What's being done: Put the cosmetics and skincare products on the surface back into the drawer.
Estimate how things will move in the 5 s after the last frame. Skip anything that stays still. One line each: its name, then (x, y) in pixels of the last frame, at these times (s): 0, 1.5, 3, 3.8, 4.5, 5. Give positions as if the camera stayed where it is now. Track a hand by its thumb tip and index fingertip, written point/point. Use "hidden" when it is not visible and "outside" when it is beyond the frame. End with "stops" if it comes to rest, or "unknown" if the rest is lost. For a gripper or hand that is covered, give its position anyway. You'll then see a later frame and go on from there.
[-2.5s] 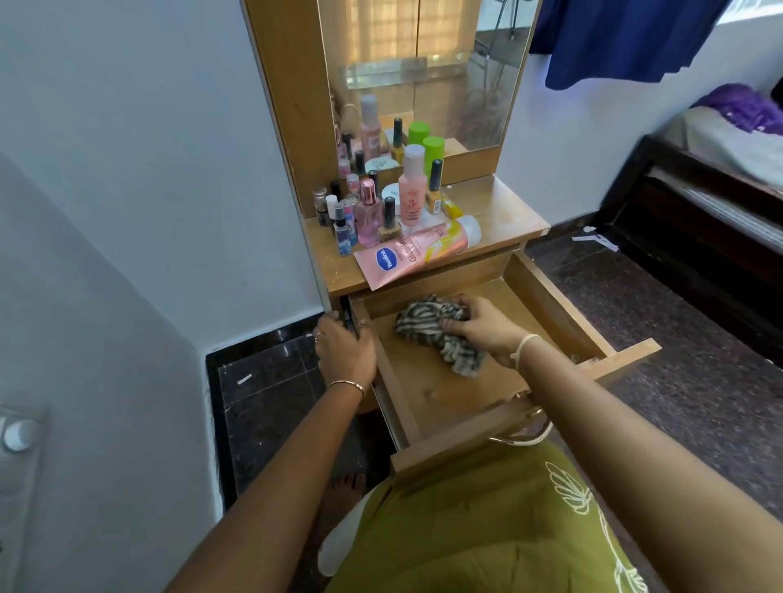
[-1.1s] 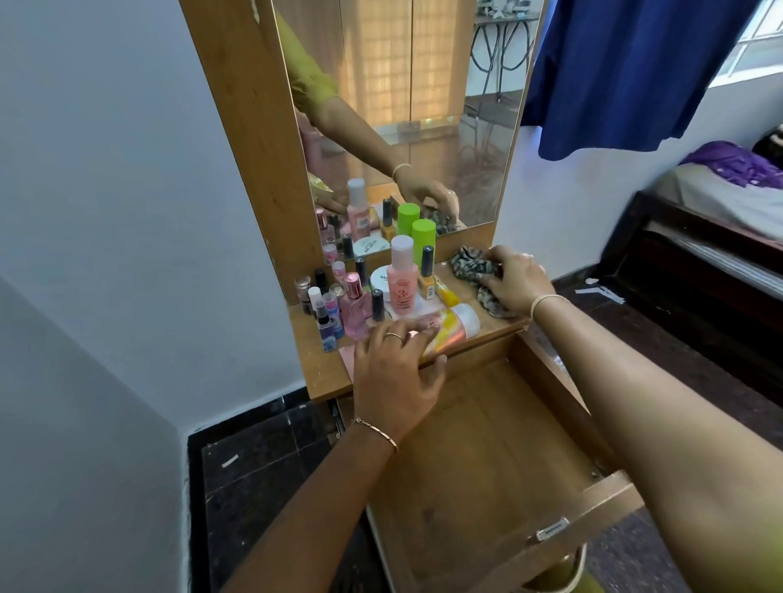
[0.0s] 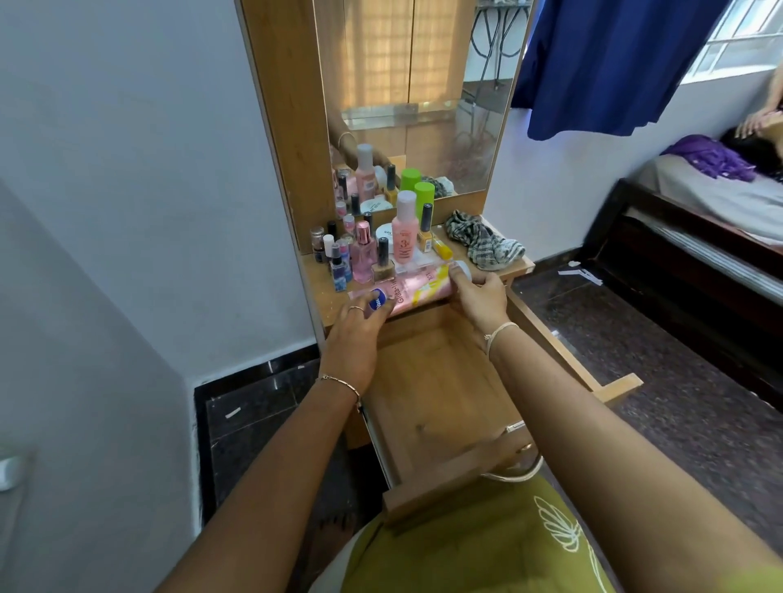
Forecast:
pink Vaseline tube: (411, 290) (497, 355) (524, 372) stops
blue nail polish with dark cap: (338, 274) (338, 274) (338, 274) (338, 274) (335, 268) (428, 308)
clear nail polish with black cap: (383, 260) (383, 260) (383, 260) (383, 260) (389, 265) (478, 303)
left hand: (377, 331)/(384, 292) (495, 391)/(473, 353) (484, 357)/(466, 324) (343, 268)/(320, 245) (342, 268)/(330, 256) (429, 306)/(423, 291)
right hand: (451, 261)/(462, 277) (558, 337)/(534, 325) (548, 337)/(527, 321) (401, 269)/(383, 230) (400, 261)/(391, 243) (491, 295)/(485, 277)

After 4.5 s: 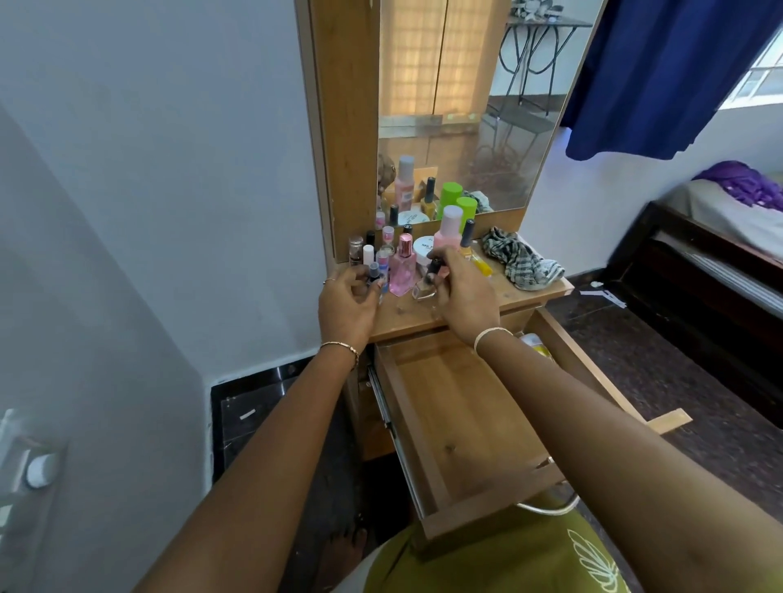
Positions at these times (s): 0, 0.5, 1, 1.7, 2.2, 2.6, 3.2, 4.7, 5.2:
blue nail polish with dark cap: (374, 280) (467, 327) (490, 335) stops
clear nail polish with black cap: (428, 280) (517, 323) (507, 335) (508, 334) (510, 331) stops
blue and purple lip balm tube: (383, 270) (383, 270) (383, 270) (383, 270) (383, 270) (383, 270) (383, 272) (465, 339) (479, 342)
pink perfume bottle: (403, 268) (403, 268) (403, 268) (403, 268) (403, 268) (403, 268) (408, 276) (523, 334) (518, 345)
left hand: (383, 280)/(371, 267) (469, 325)/(464, 309) (490, 342)/(491, 330) (490, 344)/(486, 329) (421, 267)/(416, 267) (382, 263)/(378, 243) (382, 274)/(383, 255) (468, 336)/(465, 318) (481, 345)/(482, 330)
right hand: (441, 276)/(433, 258) (532, 317)/(527, 298) (522, 331)/(515, 314) (531, 335)/(521, 313) (473, 283)/(465, 261) (415, 262)/(408, 221) (417, 264)/(420, 249) (518, 334)/(535, 301) (509, 347)/(526, 327)

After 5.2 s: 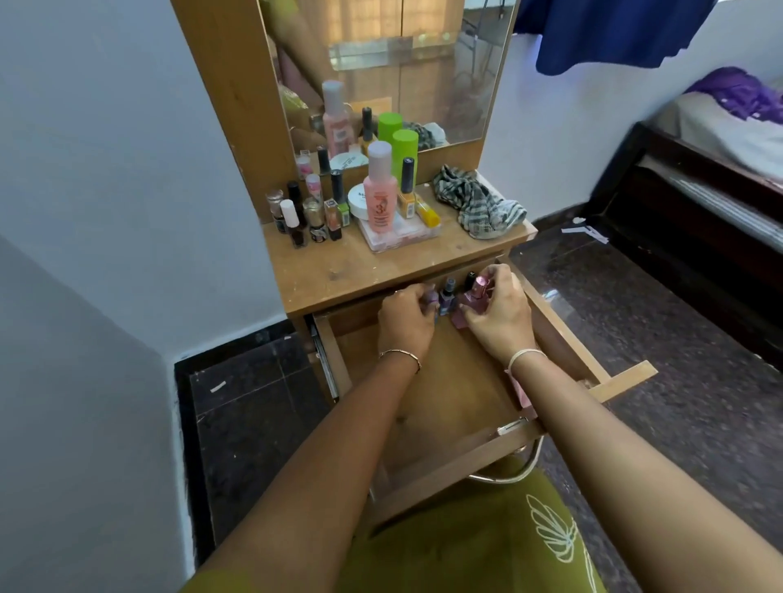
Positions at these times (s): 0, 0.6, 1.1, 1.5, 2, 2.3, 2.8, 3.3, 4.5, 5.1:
dark nail polish with white cap: (292, 223) (292, 223) (292, 223) (292, 223) (287, 227) (295, 232) (403, 289) (442, 317) stops
glitter nail polish with metallic cap: (314, 220) (314, 220) (314, 220) (314, 220) (311, 231) (325, 237) (473, 300) (483, 328) (471, 326) hidden
left hand: (433, 305)/(434, 288) (435, 304)/(432, 280) (358, 243)/(353, 249) (287, 219)/(277, 194) (293, 216)/(284, 214) (299, 233)/(286, 217) (408, 291)/(398, 272) (444, 320)/(442, 308) (431, 283)/(427, 288) (282, 223)/(263, 186)
right hand: (463, 306)/(482, 281) (455, 316)/(478, 277) (405, 262)/(419, 213) (330, 229)/(307, 182) (328, 236)/(310, 206) (342, 235)/(334, 205) (468, 307)/(475, 289) (486, 330)/(487, 315) (469, 299)/(473, 280) (338, 261)/(323, 191)

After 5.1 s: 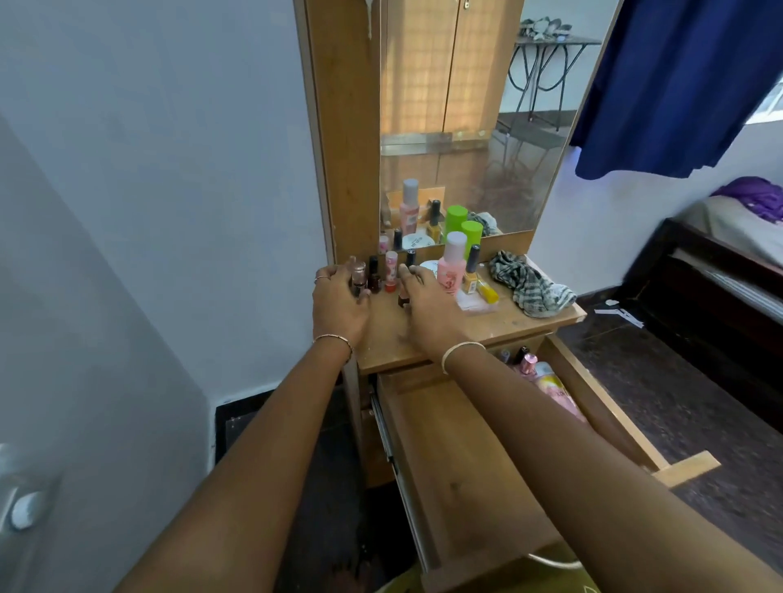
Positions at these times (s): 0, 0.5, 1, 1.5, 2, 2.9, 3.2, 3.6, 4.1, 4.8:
brown nail polish with silver cap: (358, 278) (358, 274) (387, 296) (490, 381) (513, 403) (525, 407) stops
small dark nail polish with rose-gold cap: (404, 296) (401, 298) (438, 313) (543, 397) (547, 413) (546, 415) stops
dark red nail polish with black cap: (373, 274) (373, 274) (373, 274) (373, 274) (373, 274) (373, 274) (373, 274) (373, 274) (372, 271) (388, 294)
pink lip balm tube with red base: (391, 271) (391, 271) (391, 271) (391, 271) (391, 271) (391, 271) (391, 271) (391, 271) (387, 273) (433, 300)
left hand: (366, 290)/(353, 259) (364, 282)/(360, 264) (388, 295)/(373, 276) (492, 383)/(485, 359) (512, 411)/(517, 393) (527, 385)/(521, 380) (465, 316)/(459, 315) (383, 280)/(369, 253) (374, 270)/(377, 254) (382, 293)/(378, 273)
right hand: (408, 327)/(402, 266) (415, 303)/(402, 275) (445, 310)/(455, 289) (556, 386)/(561, 371) (550, 412)/(556, 405) (543, 406)/(557, 391) (498, 337)/(504, 333) (412, 285)/(398, 258) (396, 270)/(392, 250) (443, 299)/(444, 275)

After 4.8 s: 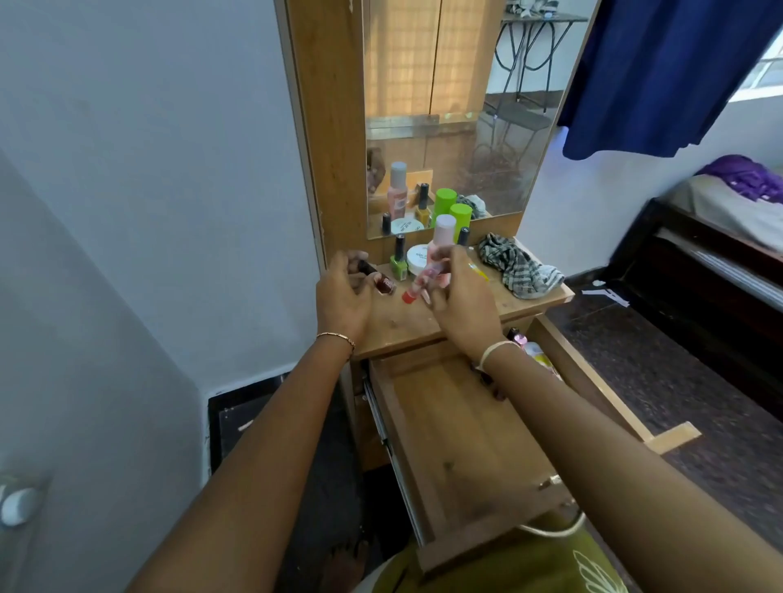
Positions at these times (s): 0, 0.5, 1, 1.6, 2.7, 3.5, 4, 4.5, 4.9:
dark red nail polish with black cap: (377, 279) (465, 360) (515, 401) stops
pink lip balm tube with red base: (422, 282) (529, 361) (550, 401) (541, 398) (535, 408) stops
green nail polish with black cap: (399, 259) (399, 259) (399, 259) (399, 259) (399, 259) (396, 261) (420, 272) (510, 384) (544, 424)
pink bottle with white cap: (442, 241) (442, 241) (442, 241) (442, 241) (442, 241) (433, 245) (501, 279) (581, 366) (597, 374)
left hand: (371, 278)/(366, 257) (465, 358)/(464, 341) (521, 401)/(515, 383) (528, 398)/(521, 383) (408, 276)/(404, 252) (394, 257)/(391, 237) (418, 267)/(408, 247) (513, 379)/(508, 358) (545, 422)/(549, 403)
right hand: (432, 281)/(432, 258) (547, 359)/(547, 338) (555, 406)/(557, 395) (544, 405)/(543, 395) (484, 294)/(477, 258) (432, 254)/(434, 217) (502, 290)/(522, 248) (581, 367)/(613, 336) (595, 383)/(629, 345)

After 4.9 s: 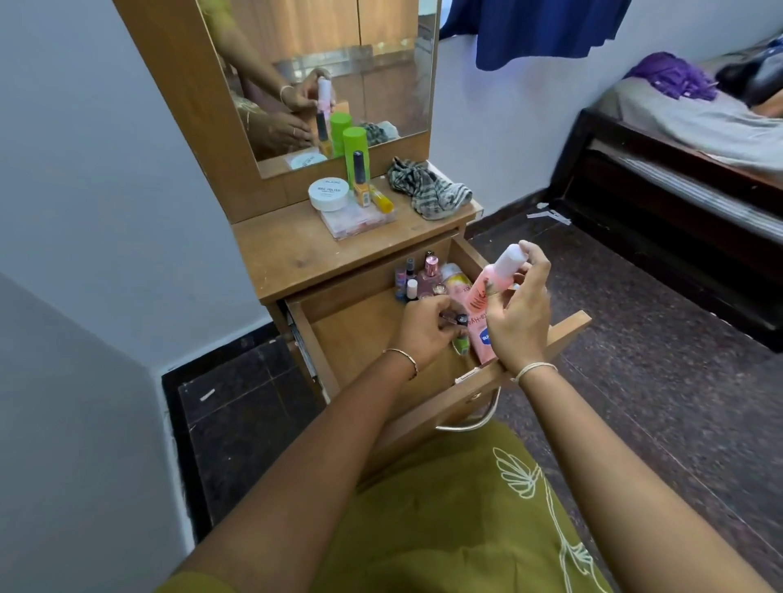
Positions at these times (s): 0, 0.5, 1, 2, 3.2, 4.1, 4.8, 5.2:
pink bottle with white cap: (495, 279) (494, 279) (438, 313) (435, 379) stops
round white cream jar: (329, 193) (329, 193) (329, 193) (329, 193) (326, 191) (333, 225) (380, 387) (387, 404)
yellow nail polish with dark cap: (361, 181) (361, 181) (361, 181) (361, 181) (361, 181) (372, 209) (407, 331) (416, 327)
left hand: (458, 334)/(461, 316) (462, 332)/(466, 311) (429, 318)/(426, 302) (438, 379)/(430, 365) (330, 209)/(306, 187) (354, 236)/(316, 215) (370, 397)/(379, 360) (370, 407)/(385, 379)
right hand: (494, 287)/(520, 245) (495, 283)/(524, 243) (443, 293)/(470, 277) (495, 287)/(489, 304) (372, 194)/(378, 176) (380, 196)/(376, 167) (414, 321)/(408, 304) (425, 316)/(420, 301)

